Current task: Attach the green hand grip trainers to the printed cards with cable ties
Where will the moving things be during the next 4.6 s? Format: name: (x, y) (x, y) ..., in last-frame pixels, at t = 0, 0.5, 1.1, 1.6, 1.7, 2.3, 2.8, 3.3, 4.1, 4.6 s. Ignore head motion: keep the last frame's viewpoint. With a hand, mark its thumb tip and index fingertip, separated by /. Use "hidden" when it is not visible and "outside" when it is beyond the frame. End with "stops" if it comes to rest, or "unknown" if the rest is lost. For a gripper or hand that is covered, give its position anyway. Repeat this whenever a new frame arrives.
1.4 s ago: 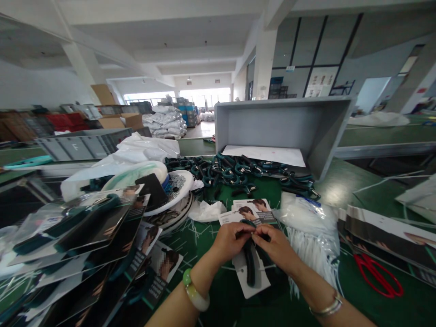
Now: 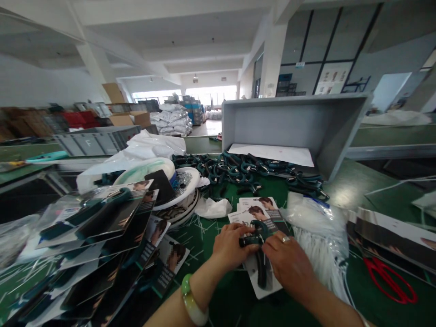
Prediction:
green hand grip trainer: (260, 242) (265, 247) (262, 241) (259, 242) (261, 240) (260, 239) (259, 238) (259, 234) (251, 230) (252, 229)
printed card: (261, 254) (266, 257) (267, 249) (262, 247) (263, 246) (262, 247) (262, 248) (261, 248) (260, 239) (263, 236)
white cable tie: (263, 240) (268, 238) (277, 254) hidden hidden hidden hidden hidden hidden hidden
white cable tie: hidden hidden hidden (259, 256) (260, 252) (260, 251) (261, 252) (261, 254) (248, 242) (248, 245)
left hand: (257, 248)/(254, 231) (267, 240)/(259, 231) (240, 227)/(240, 230) (254, 256)/(256, 256) (254, 254)/(258, 253) (253, 257)/(260, 252) (255, 257)/(262, 255) (260, 258)/(263, 260) (250, 256)/(248, 242) (247, 243)/(243, 242)
right hand: (271, 250)/(265, 254) (275, 249)/(270, 251) (293, 272)/(285, 271) (266, 260)/(262, 257) (263, 252)/(261, 244) (264, 253)/(262, 248) (263, 258)/(258, 248) (263, 266)/(253, 245) (258, 234)/(253, 238) (260, 250)/(257, 256)

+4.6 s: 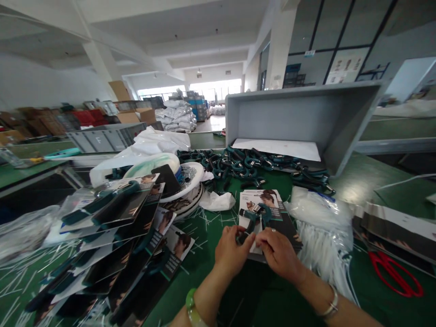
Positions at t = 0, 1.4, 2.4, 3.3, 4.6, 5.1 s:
green hand grip trainer: (255, 221) (265, 219) (268, 215) (259, 218) (227, 210) (178, 215)
printed card: (265, 227) (277, 235) (278, 230) (264, 231) (221, 226) (170, 229)
red scissors: (388, 267) (362, 272) (291, 240) (280, 235) hidden hidden
white cable tie: (251, 235) (264, 225) (264, 224) hidden hidden hidden
left hand: (249, 234)/(245, 233) (263, 232)/(264, 234) (264, 228)/(265, 233) (253, 234)/(247, 235) (205, 222)/(207, 215) unknown
right hand: (261, 240)/(259, 246) (356, 274)/(339, 262) (290, 236)/(277, 224) (282, 255)/(272, 237) unknown

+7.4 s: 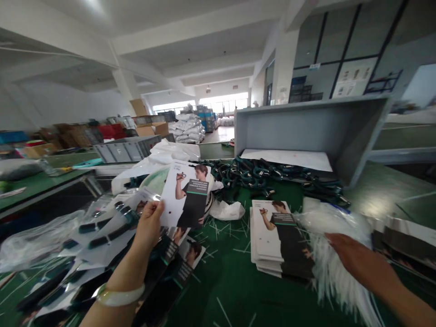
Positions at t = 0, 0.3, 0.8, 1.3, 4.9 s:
printed card: hidden (259, 222) (280, 246) (273, 234) (261, 250)
white cable tie: hidden (349, 237) (302, 256) (294, 256) (265, 238)
right hand: (341, 248)/(324, 241) (339, 235)/(328, 227) (293, 236)/(297, 245) (287, 248)/(295, 263) (261, 246)/(259, 248)

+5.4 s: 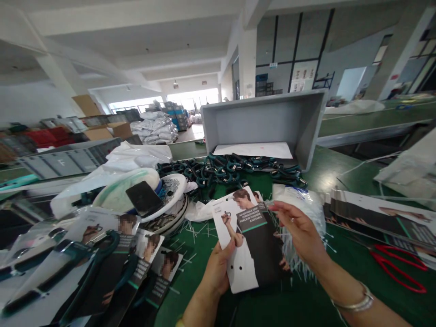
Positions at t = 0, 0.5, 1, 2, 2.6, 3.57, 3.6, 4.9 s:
printed card: (248, 240) (250, 240) (245, 224) (243, 220) (248, 235) (247, 229) (247, 229) (257, 213)
white cable tie: (262, 205) (249, 216) hidden hidden hidden hidden hidden hidden
white cable tie: hidden hidden (287, 229) (244, 241) (241, 244) (257, 242) (257, 242) (251, 222)
left hand: (235, 239)/(238, 240) (243, 240)/(243, 237) (237, 222)/(230, 208) (228, 246)/(224, 219) (237, 242)/(239, 236) (233, 239)/(235, 234) (234, 239)/(236, 234) (251, 223)/(251, 224)
right hand: (275, 214)/(267, 205) (253, 211)/(250, 211) (293, 235)/(288, 237) (252, 241)/(254, 247) (243, 247)/(248, 252) (261, 238)/(267, 250) (259, 238)/(266, 250) (275, 235)/(268, 222)

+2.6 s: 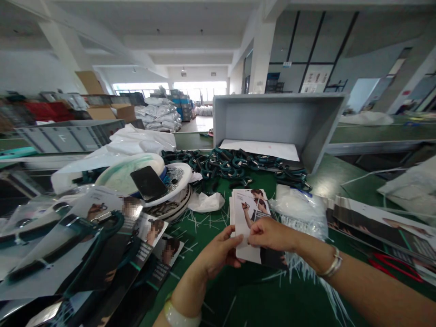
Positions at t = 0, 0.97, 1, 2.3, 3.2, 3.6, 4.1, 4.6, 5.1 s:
printed card: (255, 231) (255, 225) (255, 225) (267, 211) (254, 219) (243, 225) (239, 221) (248, 215) (259, 221)
white cable tie: (248, 239) (265, 238) (264, 239) (264, 219) (264, 232) (249, 234) (246, 234) (238, 213) (237, 226)
left hand: (245, 237)/(245, 231) (242, 233)/(242, 228) (242, 233)/(242, 228) (265, 219)/(263, 220) (264, 219)/(259, 228) (247, 232)/(244, 239) (246, 223)/(241, 233) (241, 222)/(238, 218) (243, 230)/(241, 224)
right hand: (250, 241)/(255, 247) (269, 235)/(273, 247) (268, 235)/(273, 247) (286, 234)/(278, 220) (272, 245)/(268, 234) (263, 238)/(259, 235) (260, 244)/(257, 238) (254, 240)/(250, 229) (233, 184)/(234, 181)

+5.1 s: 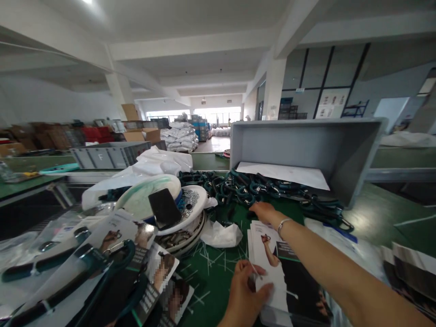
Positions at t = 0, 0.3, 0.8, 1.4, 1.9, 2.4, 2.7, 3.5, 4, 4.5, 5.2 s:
green hand grip trainer: hidden hidden (304, 188) (283, 225) (279, 267) (278, 259) (278, 267) (280, 270) stops
white cable tie: (259, 275) (254, 270) (258, 278) (281, 291) hidden hidden hidden hidden hidden hidden hidden
left hand: (268, 284)/(264, 273) (269, 287)/(265, 274) (272, 288)/(268, 280) (272, 291)/(268, 281) (254, 268)/(251, 260) unknown
right hand: (251, 214)/(252, 210) (252, 216)/(251, 213) (296, 187)/(299, 184) (282, 216)/(287, 215) (291, 302)/(289, 290) (285, 271)/(282, 272) (283, 263)/(284, 269) (283, 264)/(287, 272) stops

